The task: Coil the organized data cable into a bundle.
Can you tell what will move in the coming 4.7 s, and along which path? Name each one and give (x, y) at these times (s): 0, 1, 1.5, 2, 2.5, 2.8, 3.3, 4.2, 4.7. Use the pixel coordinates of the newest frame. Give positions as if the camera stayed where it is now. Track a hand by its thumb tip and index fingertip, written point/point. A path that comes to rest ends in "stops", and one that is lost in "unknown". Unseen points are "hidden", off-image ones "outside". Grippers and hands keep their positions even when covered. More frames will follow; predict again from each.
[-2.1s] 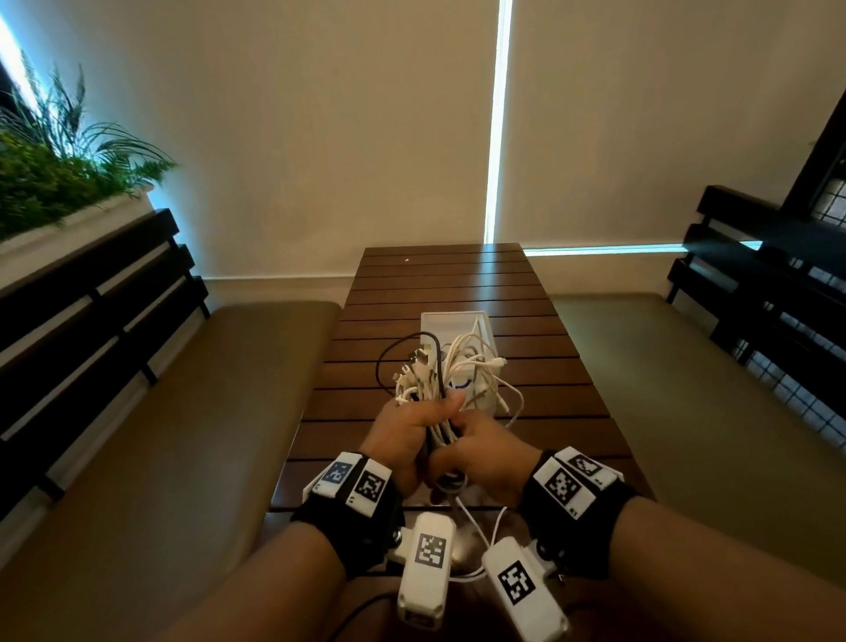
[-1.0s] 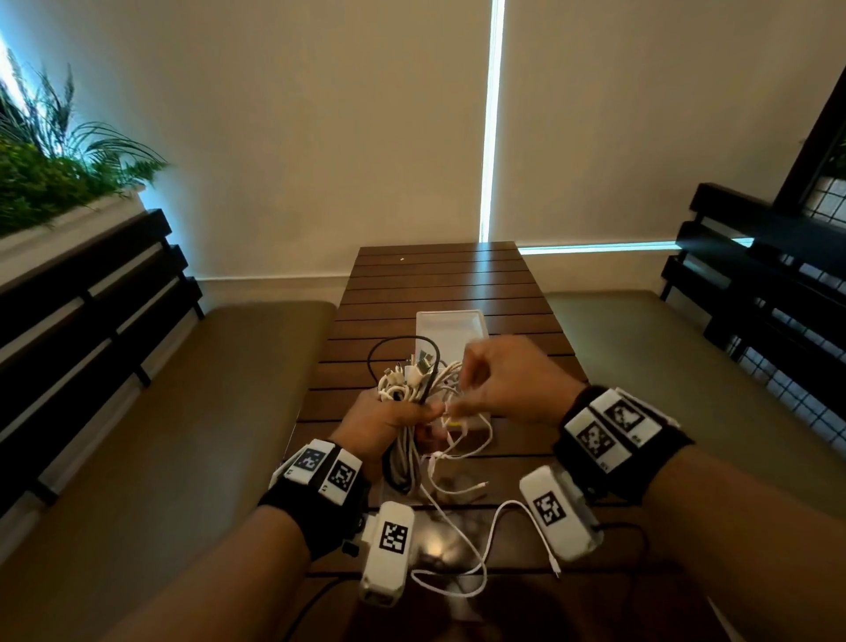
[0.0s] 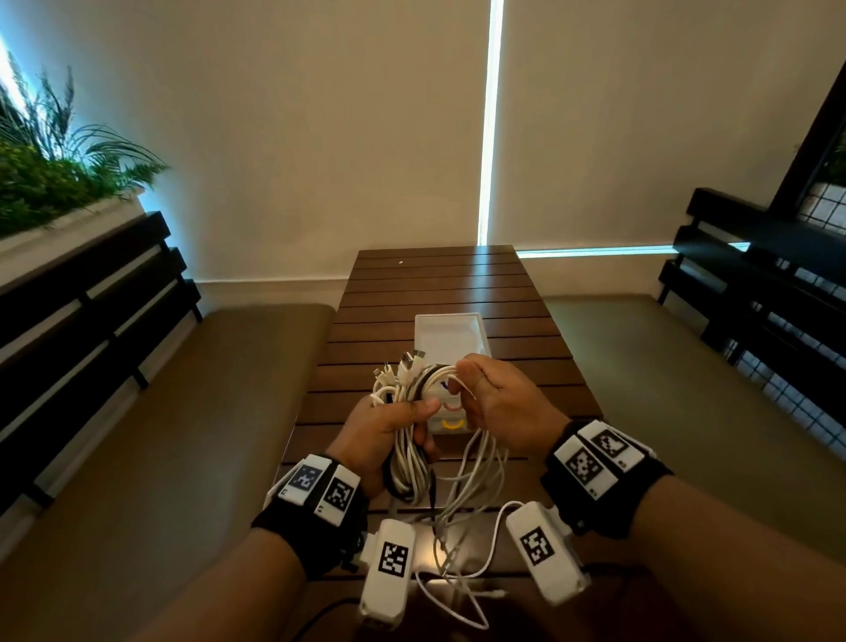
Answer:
bundle of white and black data cables: (412, 426) (436, 407) (432, 413) (427, 428) (413, 395) (422, 403) (427, 412) (425, 393) (390, 391)
left hand: (437, 405)/(433, 418) (460, 396)/(456, 381) (459, 416)/(463, 394) (463, 425)/(468, 400) (448, 377)/(445, 381) (454, 387)/(448, 389) (458, 400)/(457, 398) (489, 382)/(454, 388) (445, 369)/(440, 381)
right hand: (454, 358)/(450, 390) (463, 364)/(428, 370) (450, 375)/(449, 409) (440, 391)/(454, 399) (405, 443)/(406, 391) (420, 471)/(400, 435) (419, 468)/(400, 440) (432, 420)/(419, 422) (407, 434)/(410, 387)

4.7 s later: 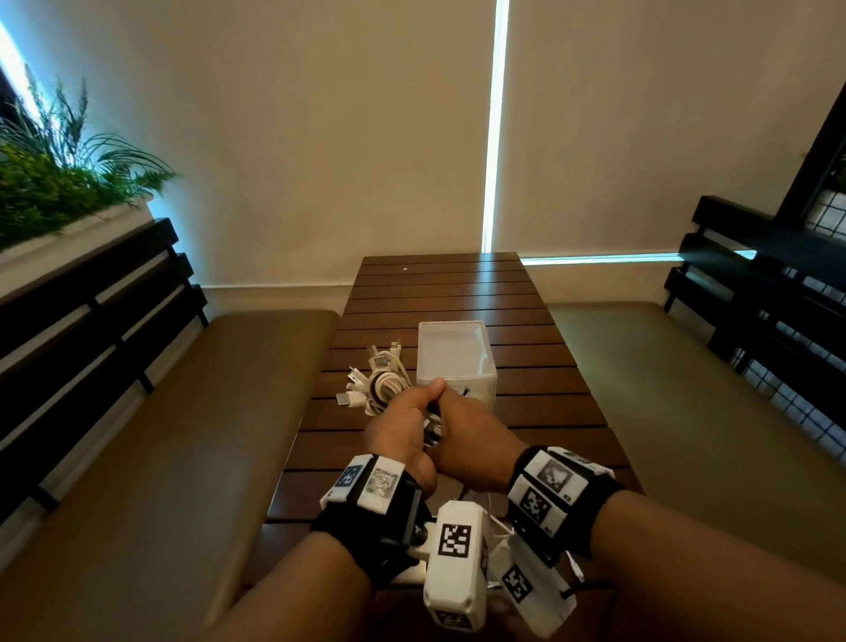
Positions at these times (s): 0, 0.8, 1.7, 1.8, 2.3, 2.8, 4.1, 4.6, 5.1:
bundle of white and black data cables: (393, 400) (403, 412) (425, 426) (428, 427) (435, 435) (434, 446) (426, 419) (430, 426) (439, 423)
left hand: (448, 378)/(443, 390) (431, 382)/(412, 400) (460, 439)/(459, 439) (463, 444)/(473, 437) (461, 472)/(475, 449) (469, 465)/(466, 461) (453, 421)/(452, 416) (468, 435)/(466, 412) (470, 435)/(473, 422)
right hand: (409, 443)/(413, 396) (442, 509)/(454, 495) (455, 446)/(483, 449) (457, 441)/(475, 442) (461, 479)/(445, 443) (468, 431)/(465, 379) (424, 482)/(410, 478) (434, 498)/(419, 474) (424, 487)/(406, 466)

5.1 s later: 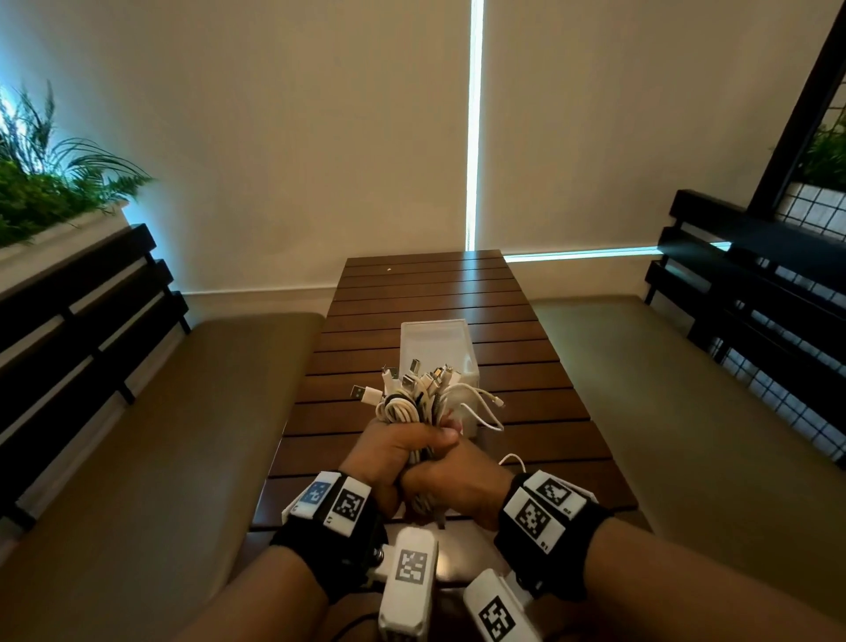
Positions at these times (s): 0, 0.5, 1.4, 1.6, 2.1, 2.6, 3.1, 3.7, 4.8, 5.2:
bundle of white and black data cables: (418, 424) (380, 432) (397, 430) (402, 428) (402, 425) (408, 426) (406, 431) (401, 422) (361, 405) (333, 397)
left hand: (450, 434)/(452, 421) (412, 439)/(414, 438) (438, 423)/(425, 444) (432, 427)/(438, 431) (425, 424)/(437, 413) (432, 426)/(443, 424) (435, 440)/(442, 422) (430, 423)/(444, 407) (388, 376)/(386, 391) (354, 378)/(349, 374)
right hand: (403, 489)/(386, 468) (451, 425)/(472, 409) (425, 351)/(420, 383) (431, 349)/(413, 384) (434, 362)/(407, 383) (421, 388)/(411, 407) (429, 384)/(430, 387) (409, 394)/(420, 386) (417, 444)/(402, 420) (426, 457)/(437, 486)

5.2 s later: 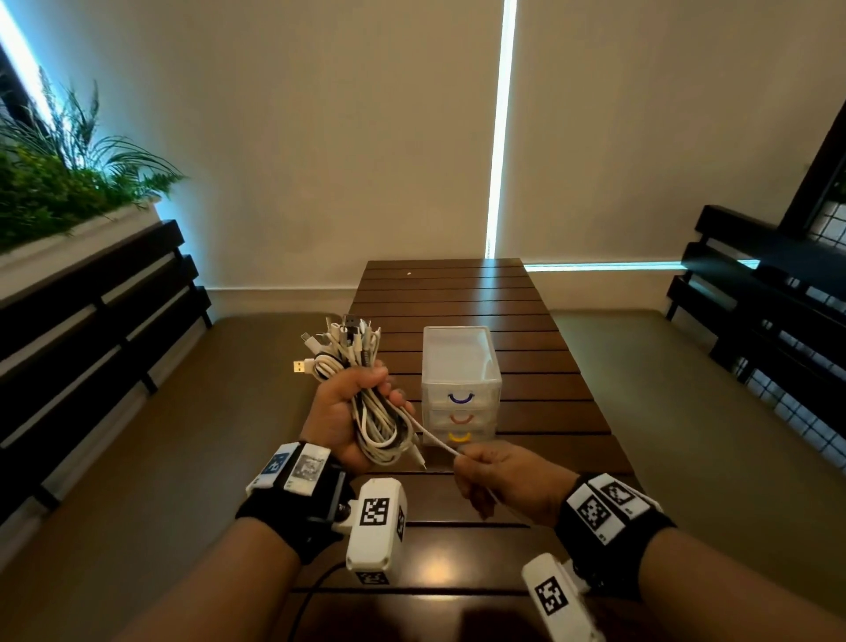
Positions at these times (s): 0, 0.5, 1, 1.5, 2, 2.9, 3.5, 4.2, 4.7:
bundle of white and black data cables: (366, 396) (370, 400) (379, 418) (411, 433) (426, 443) (426, 441) (430, 445) (430, 439) (381, 412)
left hand: (392, 377)/(383, 374) (389, 371)/(389, 390) (401, 415)/(404, 421) (447, 426)/(461, 433) (458, 460)/(462, 441) (452, 449)/(467, 424) (454, 454)/(464, 443) (459, 447)/(467, 431) (415, 404)/(408, 389)
right hand: (452, 460)/(463, 490) (401, 451)/(415, 477) (475, 456)/(483, 463) (442, 431)/(446, 423) (463, 412)/(478, 395) (466, 409)/(470, 409) (459, 426)/(466, 427) (444, 379)/(450, 405) (461, 489)/(460, 496)

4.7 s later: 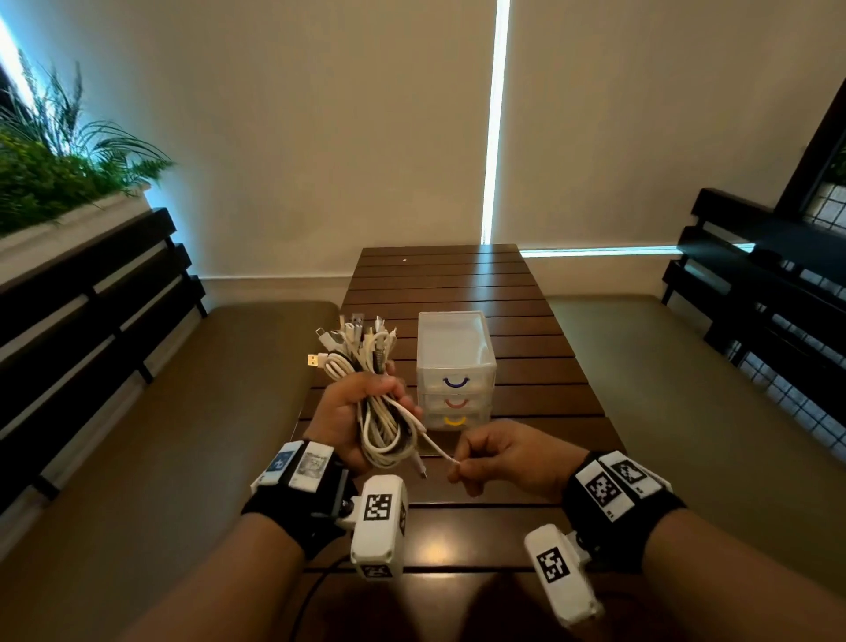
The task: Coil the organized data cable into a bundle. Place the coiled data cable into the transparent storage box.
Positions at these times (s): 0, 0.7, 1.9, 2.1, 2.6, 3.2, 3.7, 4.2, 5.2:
bundle of white and black data cables: (374, 394) (418, 421) (416, 411) (424, 417) (437, 403) (399, 404) (384, 432) (437, 404) (468, 418)
transparent storage box with drawers: (456, 367) (456, 367) (456, 367) (456, 367) (456, 367) (456, 367) (439, 356) (461, 416) (463, 420)
clear drawer with yellow handle: (455, 421) (455, 421) (455, 421) (455, 421) (455, 421) (455, 421) (455, 421) (455, 421) (464, 490)
left hand: (407, 386)/(401, 371) (442, 426)/(461, 411) (447, 408)/(445, 403) (459, 425)/(452, 407) (467, 407)/(462, 386) (430, 404)/(428, 399) (410, 433)/(403, 424) (454, 430)/(440, 404) (454, 449)/(453, 419)
right hand: (455, 469)/(454, 476) (440, 414)/(454, 379) (428, 428)/(399, 419) (409, 473)/(404, 458) (439, 470)/(424, 445) (441, 383)/(440, 384) (474, 352)/(481, 364) (486, 408)/(483, 416) (453, 488)/(454, 490)

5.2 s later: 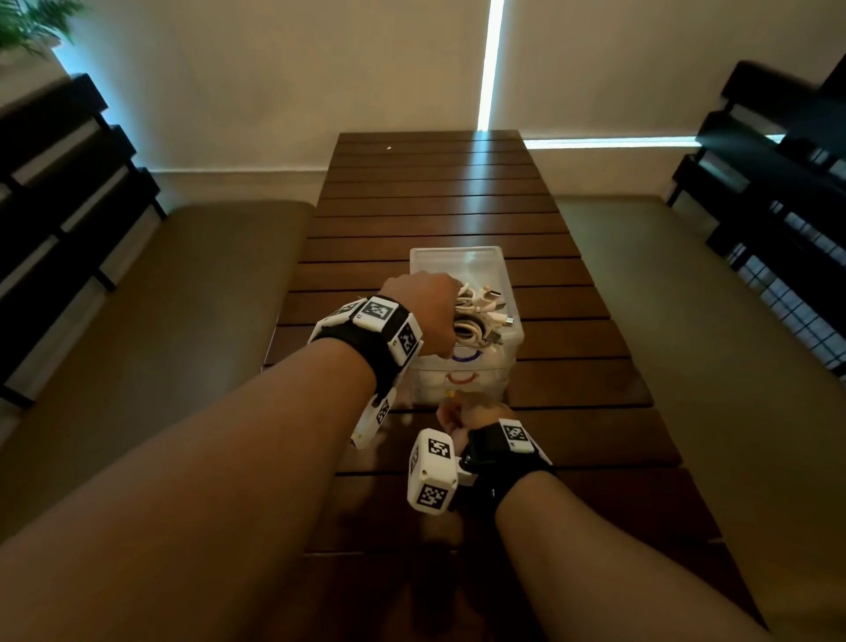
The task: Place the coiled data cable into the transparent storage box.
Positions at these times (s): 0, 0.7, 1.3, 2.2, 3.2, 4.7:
bundle of white and black data cables: (469, 318) (469, 317) (467, 314) (469, 302) (470, 408) (475, 419)
clear drawer with yellow handle: (459, 394) (460, 414) (460, 427) (462, 436) (478, 449) (475, 456)
left hand: (453, 352)/(451, 319) (453, 347)/(452, 315) (452, 349)/(451, 314) (454, 339)/(448, 304) (485, 424)/(472, 417) (487, 415)/(459, 390)
right hand: (448, 392)/(449, 394) (454, 440)/(453, 439) (491, 412)/(510, 400) (509, 433)/(498, 425) (507, 430)/(501, 430) (475, 417)/(491, 418)

